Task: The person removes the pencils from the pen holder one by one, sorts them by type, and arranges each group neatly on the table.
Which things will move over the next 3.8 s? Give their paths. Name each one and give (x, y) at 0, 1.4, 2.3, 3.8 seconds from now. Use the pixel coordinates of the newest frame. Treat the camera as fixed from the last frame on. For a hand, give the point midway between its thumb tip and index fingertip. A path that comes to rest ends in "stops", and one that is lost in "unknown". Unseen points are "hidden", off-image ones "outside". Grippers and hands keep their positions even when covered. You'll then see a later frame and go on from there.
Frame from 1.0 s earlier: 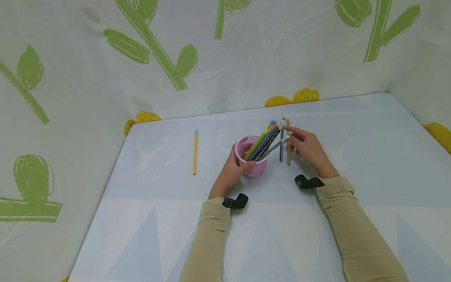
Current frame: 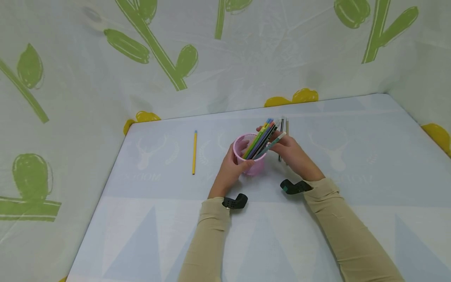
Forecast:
right hand: (263, 135) (254, 145) stops

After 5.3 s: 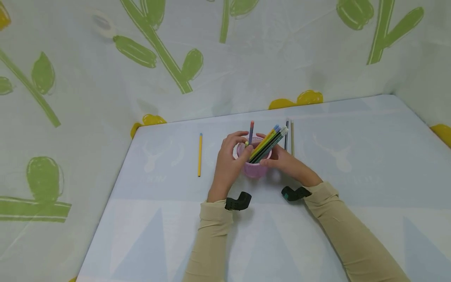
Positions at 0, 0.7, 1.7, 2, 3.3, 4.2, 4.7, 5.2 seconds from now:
purple pencil with red eraser: (251, 136) (235, 136) (215, 131) (213, 131) (204, 148) (201, 149) (206, 149) (206, 152)
left hand: (250, 145) (235, 135) (215, 131) (213, 132) (201, 146) (202, 150) (209, 152) (209, 153)

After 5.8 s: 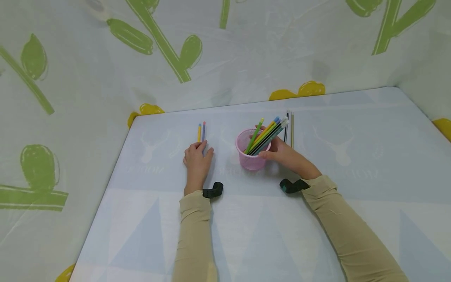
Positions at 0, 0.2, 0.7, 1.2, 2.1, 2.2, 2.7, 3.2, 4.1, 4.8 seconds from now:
left hand: (208, 145) (208, 145) (208, 147) (209, 145) (222, 134) (224, 134) (237, 135) (243, 137) (245, 141) (246, 141)

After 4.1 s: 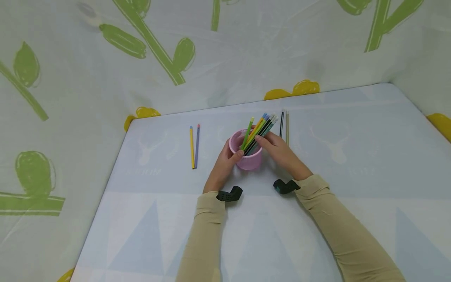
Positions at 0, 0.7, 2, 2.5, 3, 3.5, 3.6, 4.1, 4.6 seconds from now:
teal striped pencil: (262, 137) (263, 136) (284, 124) (291, 123) (294, 121) (297, 120) (297, 120) (298, 127) (297, 130)
right hand: (254, 131) (256, 134) (283, 117) (288, 111) (293, 112) (295, 115) (296, 115) (297, 121) (296, 126)

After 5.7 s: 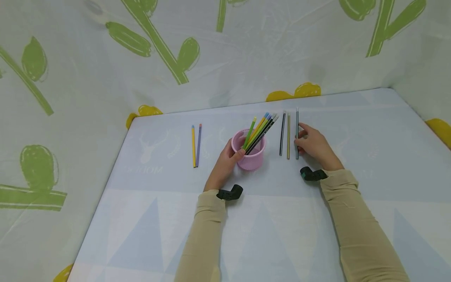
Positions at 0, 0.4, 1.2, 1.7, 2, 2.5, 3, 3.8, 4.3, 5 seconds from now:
right hand: (298, 132) (298, 133) (294, 129) (288, 129) (281, 129) (274, 131) (265, 132) (255, 137) stops

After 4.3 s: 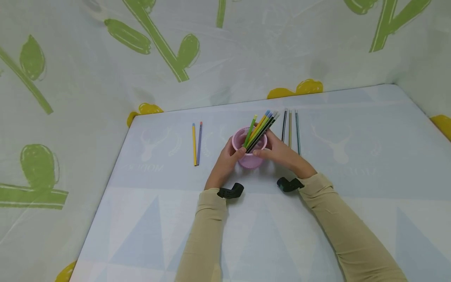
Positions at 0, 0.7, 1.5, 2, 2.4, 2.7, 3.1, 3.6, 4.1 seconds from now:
left hand: (242, 140) (242, 139) (239, 134) (240, 134) (244, 133) (247, 129) (253, 127) (253, 127) (250, 130)

